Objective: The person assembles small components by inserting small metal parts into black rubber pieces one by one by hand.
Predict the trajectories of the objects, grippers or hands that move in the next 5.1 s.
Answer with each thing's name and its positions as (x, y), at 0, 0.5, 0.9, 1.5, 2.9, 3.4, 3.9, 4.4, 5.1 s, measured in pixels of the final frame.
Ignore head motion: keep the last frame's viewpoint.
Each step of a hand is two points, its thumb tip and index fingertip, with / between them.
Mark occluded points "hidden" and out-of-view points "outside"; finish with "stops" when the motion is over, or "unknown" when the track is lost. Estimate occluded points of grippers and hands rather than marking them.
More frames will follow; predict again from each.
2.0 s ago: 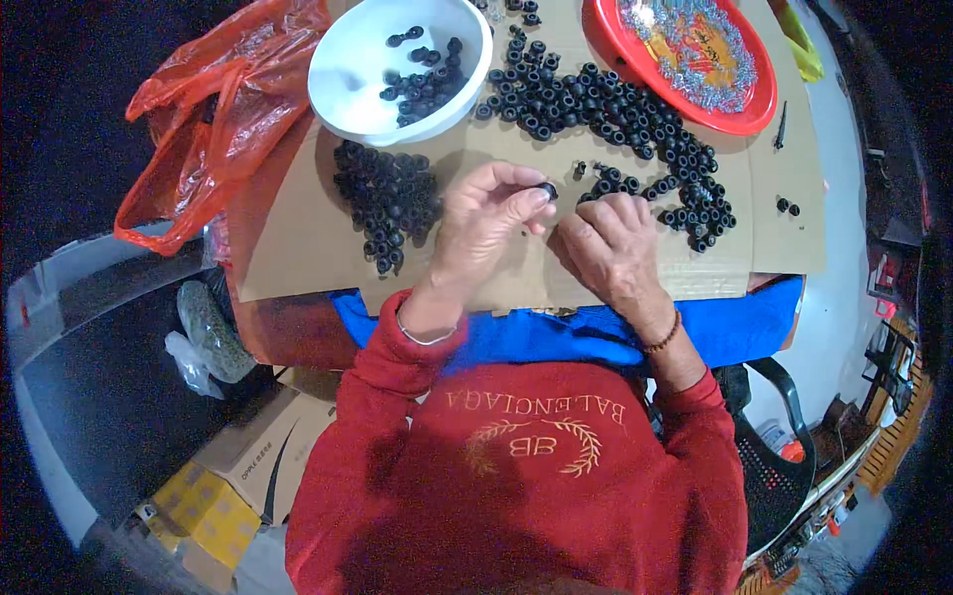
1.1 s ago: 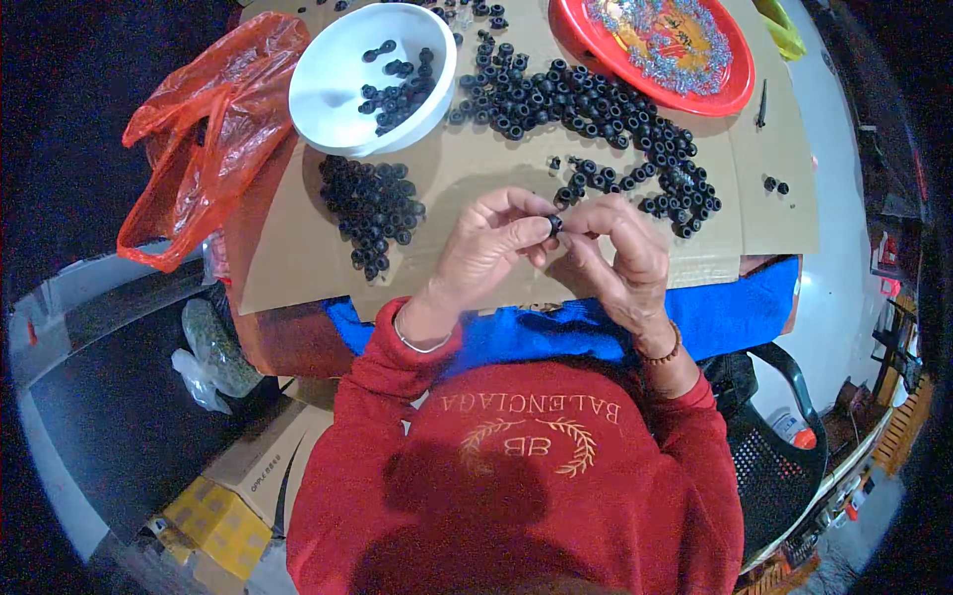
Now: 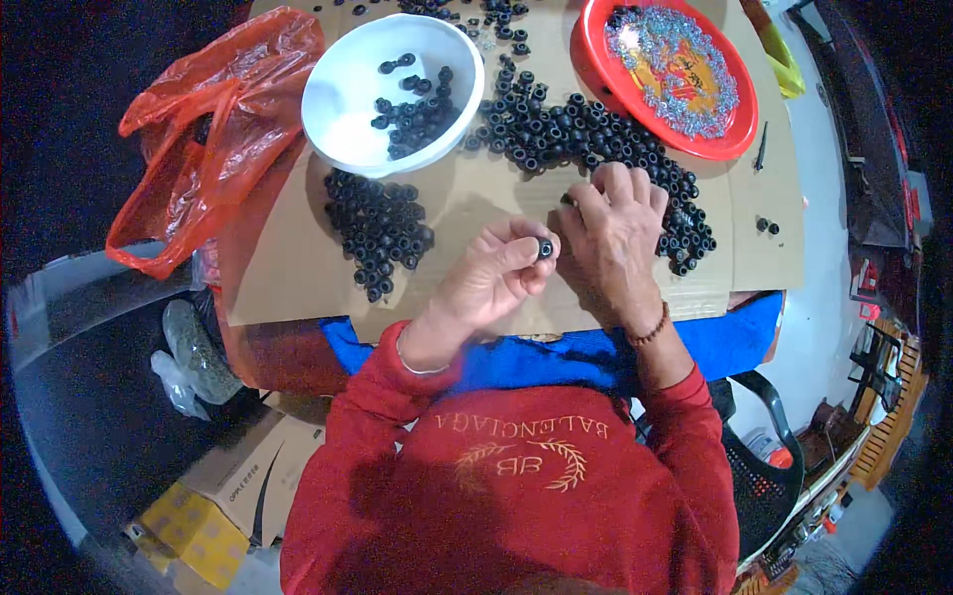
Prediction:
round black rubber piece: (543, 248) (543, 245) (552, 252) (558, 262) (564, 291) (567, 308) (551, 289) hidden hidden
small black plunger insert: hidden (572, 235) (580, 254) (580, 267) hidden hidden hidden hidden hidden
left hand: (522, 243)/(537, 230) (522, 241)/(539, 232) (533, 245)/(544, 235) (540, 258)/(550, 246) (553, 284)/(560, 282) (556, 300)/(563, 306) (547, 277)/(550, 290) (421, 118)/(403, 106) (545, 170)/(556, 124)
right hand: (572, 212)/(579, 199) (586, 243)/(580, 230) (587, 264)/(586, 248) (583, 279)/(593, 265) (569, 314)/(572, 285) (563, 326)/(581, 304) (563, 297)/(579, 278) (583, 197)/(587, 191) (579, 229)/(584, 220)

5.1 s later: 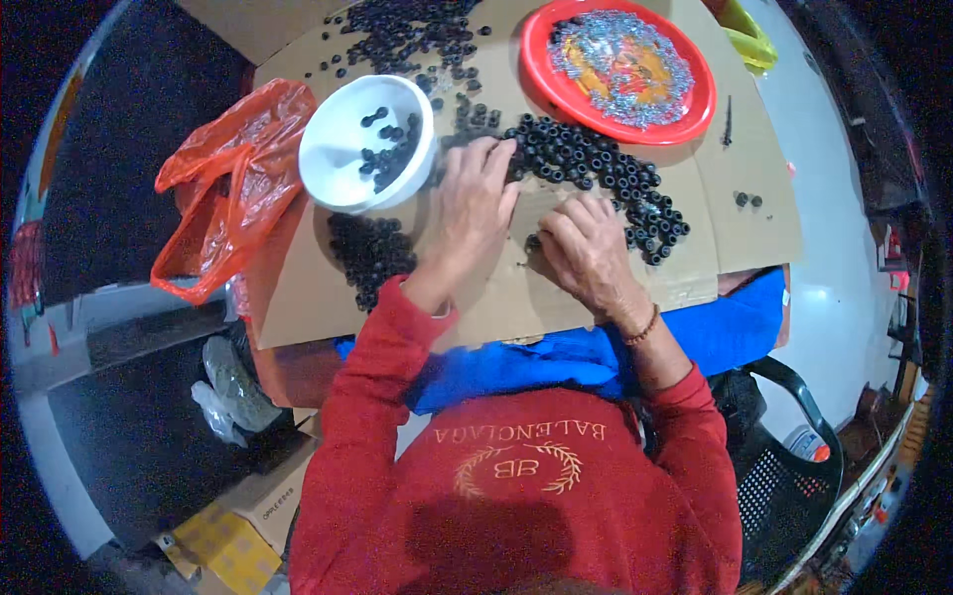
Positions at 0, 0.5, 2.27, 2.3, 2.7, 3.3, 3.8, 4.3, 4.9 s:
handful of black rubber pieces: (515, 158) (548, 215) (518, 203) stops
round black rubber piece: hidden hidden hidden hidden hidden (497, 241) (496, 251) (501, 261) (491, 266)
small metal spring: hidden hidden hidden hidden hidden hidden (553, 254) (536, 259) (520, 265)
left hand: (512, 189)/(511, 145) (530, 220)/(536, 188) (530, 273)/(526, 245) (526, 272)/(518, 245) (515, 267)/(513, 248) (494, 252)/(496, 229) (483, 258)/(490, 234) (491, 269)/(499, 245) (506, 268)/(514, 265)
right hand: (549, 237)/(550, 227) (612, 217)/(620, 207) (562, 222)/(569, 215) (562, 222)/(570, 216) (565, 227)/(572, 216) (571, 237)/(569, 228) (560, 261)/(559, 251) (542, 267)/(539, 254) (530, 272)/(534, 265)

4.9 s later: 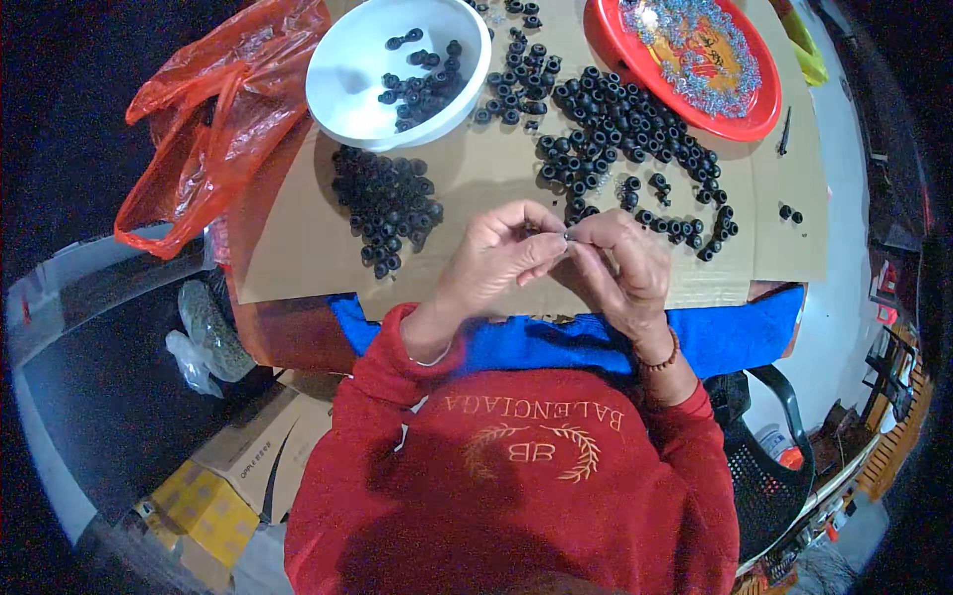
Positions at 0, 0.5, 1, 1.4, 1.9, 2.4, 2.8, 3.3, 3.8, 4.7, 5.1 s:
round black rubber piece: (533, 232) hidden hidden hidden (515, 201) (536, 219) (548, 225) (553, 227) (556, 235) (580, 339) (582, 337)
left hand: (552, 238)/(558, 234) (547, 219)/(549, 240) (558, 229)/(554, 227) (550, 210)/(542, 196) (510, 205)/(532, 181) (520, 223)/(537, 193) (529, 231)/(544, 203) (532, 231)/(541, 210) (542, 236)/(545, 218) (569, 338)/(578, 325) (575, 336)/(579, 323)
right hand: (577, 246)/(585, 239) (565, 244)/(573, 239) (572, 242)/(570, 239) (573, 235)/(580, 230) (576, 232)/(580, 225) (586, 240)/(589, 236) (585, 244)/(590, 243) (584, 246)/(590, 243) (578, 246)/(586, 245) (584, 353)/(609, 334) (619, 262)/(618, 245)

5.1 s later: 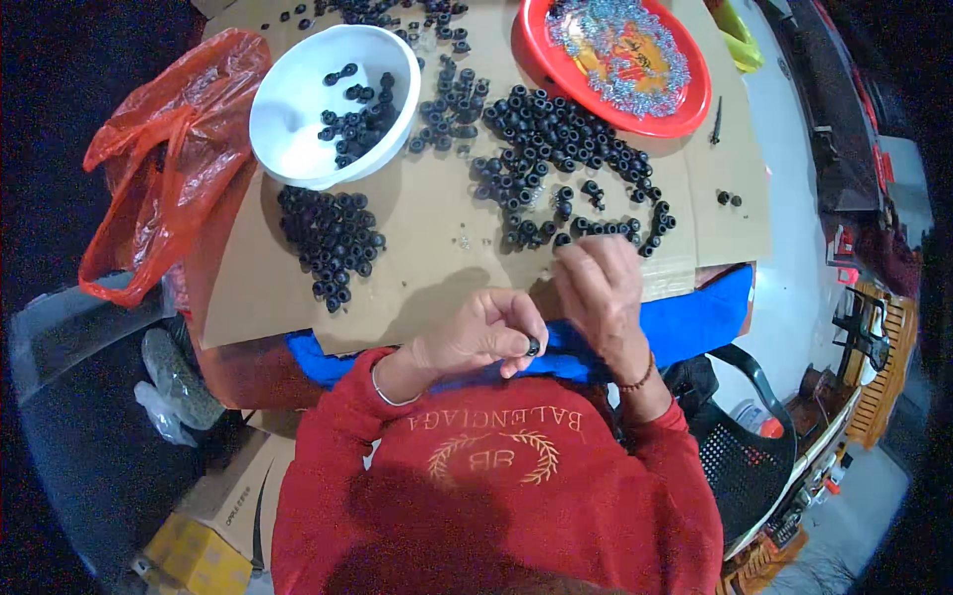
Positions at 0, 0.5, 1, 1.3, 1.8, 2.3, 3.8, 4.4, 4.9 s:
round black rubber piece: (532, 345) (532, 346) (537, 352) (537, 350) (537, 344) (506, 307) (498, 289) stops
small black plunger insert: hidden hidden hidden hidden hidden (554, 271) (547, 267) (542, 287) (528, 279)
left hand: (524, 345)/(527, 332) (524, 346)/(528, 333) (531, 351)/(532, 338) (529, 348)/(533, 336) (528, 344)/(531, 331) (491, 307)/(499, 292) (485, 288)/(489, 273) (483, 283)/(492, 269) (484, 279)/(493, 272)
right hand: (560, 269)/(556, 253) (585, 258)/(586, 244) (529, 251)/(523, 233) (520, 251)/(516, 233) (527, 240)/(523, 223) (557, 277)/(555, 255) (558, 271)/(557, 262) (548, 295)/(545, 284) (538, 288)/(538, 278)

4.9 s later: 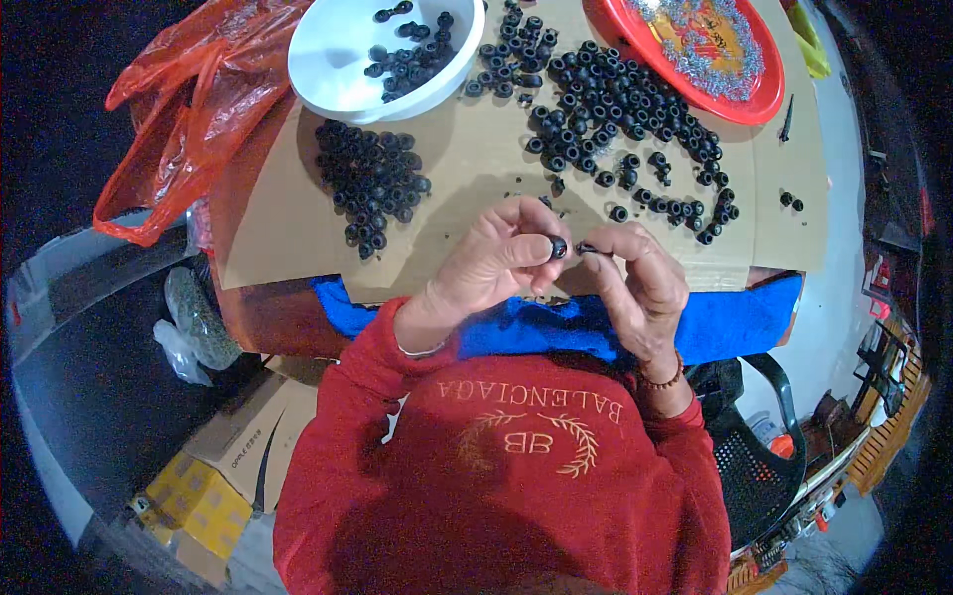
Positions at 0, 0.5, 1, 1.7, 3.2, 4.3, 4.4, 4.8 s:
round black rubber piece: (555, 247) (558, 247) (562, 245) (564, 256) (472, 145) hidden hidden hidden
round black rubber piece: hidden hidden hidden hidden hidden (540, 194) (533, 192) (496, 163)
left hand: (540, 241)/(549, 235) (541, 239)/(549, 229) (546, 238)/(550, 228) (550, 246)/(551, 226) (467, 155)/(468, 142) (536, 204)/(543, 184) (518, 198)/(532, 175) (475, 169)/(489, 141)
right hand: (594, 260)/(596, 248) (577, 263)/(589, 253) (572, 261)/(585, 250) (577, 280)/(581, 260) (566, 190)/(576, 183) (580, 215)/(586, 202) (572, 221)/(577, 207) (568, 221)/(568, 205)

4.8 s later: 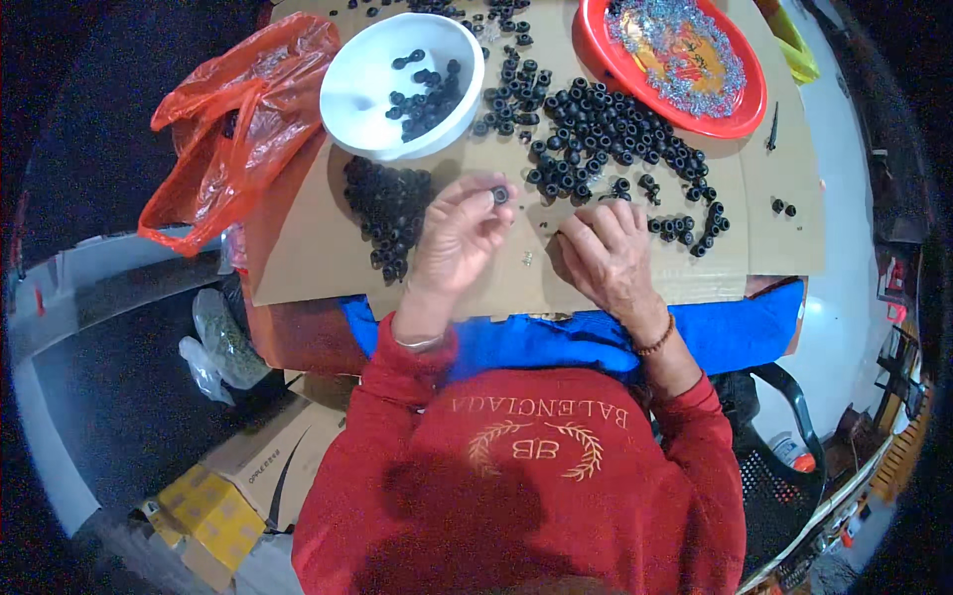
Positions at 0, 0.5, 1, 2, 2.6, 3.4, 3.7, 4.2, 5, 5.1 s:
round black rubber piece: (499, 195) (506, 203) (526, 225) (558, 265) (559, 257) (551, 258) (544, 255) (527, 247) (536, 246) (539, 250)
small metal spring: (527, 259) (543, 258) (561, 258) hidden hidden hidden hidden hidden hidden hidden
small black plunger insert: hidden hidden (562, 236) (562, 236) (562, 236) (562, 236) (562, 236) (562, 236) (572, 261) (569, 266)
left hand: (480, 200)/(492, 175) (490, 209)/(503, 185) (512, 228)/(523, 206) (543, 262)/(558, 250) (536, 258)/(546, 246) (531, 259)/(541, 244) (529, 254)/(539, 242) (513, 243)/(526, 231) (518, 243)/(532, 228) (521, 245)/(532, 230)
right hand: (567, 245)/(565, 230) (540, 273)/(533, 255) (566, 260)/(570, 255) (557, 283)/(576, 267) outside/(466, 581) (656, 207)/(648, 186) (617, 204)/(614, 191) (611, 230)/(605, 210) (574, 273)/(575, 257) (575, 275)/(575, 255)

